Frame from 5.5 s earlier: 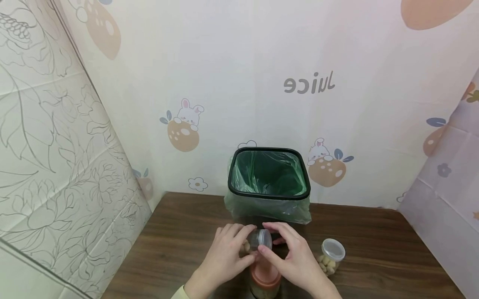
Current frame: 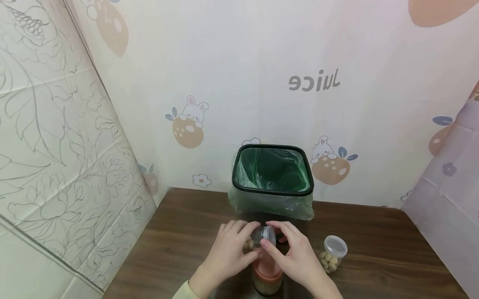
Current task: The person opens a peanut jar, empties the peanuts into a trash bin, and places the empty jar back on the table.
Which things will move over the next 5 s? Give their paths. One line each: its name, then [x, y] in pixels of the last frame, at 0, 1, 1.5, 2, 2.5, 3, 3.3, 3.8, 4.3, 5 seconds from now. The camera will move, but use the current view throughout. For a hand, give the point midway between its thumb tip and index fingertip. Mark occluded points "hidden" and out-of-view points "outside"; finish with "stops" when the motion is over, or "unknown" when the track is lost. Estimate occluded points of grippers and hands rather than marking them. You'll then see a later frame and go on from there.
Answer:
right hand: [272, 234] [271, 237] [269, 243] [270, 243] [270, 243] [269, 242] [270, 237] [272, 233] [273, 235] [271, 237]

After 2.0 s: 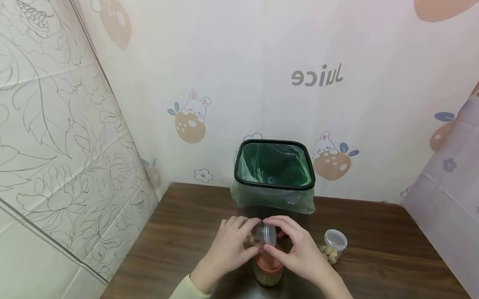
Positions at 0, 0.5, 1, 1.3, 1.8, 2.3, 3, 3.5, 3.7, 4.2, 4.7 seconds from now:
right hand: [272, 237] [272, 236] [270, 235] [272, 231] [274, 227] [275, 229] [272, 231] [272, 233] [272, 233] [272, 233] [275, 226]

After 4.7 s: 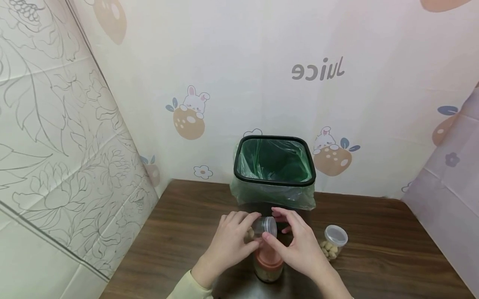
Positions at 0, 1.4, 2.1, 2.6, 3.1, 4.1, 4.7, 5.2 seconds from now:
small clear peanut jar: [257, 229] [257, 228] [257, 229] [257, 229] [257, 229] [242, 225] [234, 223] [226, 222]
clear plastic jar lid: [270, 228] [270, 226] [270, 228] [271, 229] [273, 228] [301, 239] [305, 258] [303, 261]
left hand: [268, 231] [267, 230] [267, 230] [267, 230] [267, 230] [254, 226] [248, 225] [240, 222]
right hand: [275, 223] [275, 227] [274, 231] [275, 231] [277, 231] [304, 239] [305, 261] [304, 264]

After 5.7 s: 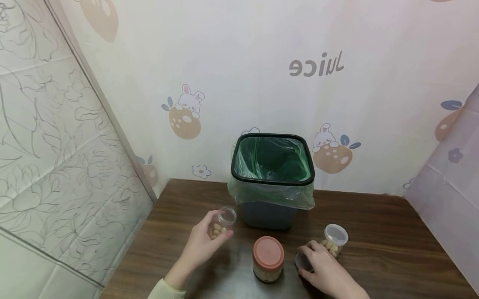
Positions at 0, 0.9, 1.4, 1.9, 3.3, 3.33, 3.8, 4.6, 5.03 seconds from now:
small clear peanut jar: [222, 223] [221, 224] [221, 223] [217, 219] [214, 204] [214, 202] [212, 155] [257, 136] [259, 140]
left hand: [236, 224] [235, 225] [235, 225] [232, 219] [228, 204] [227, 201] [223, 151] [267, 136] [270, 139]
right hand: [304, 265] [302, 266] [301, 264] [317, 216] [307, 163] stops

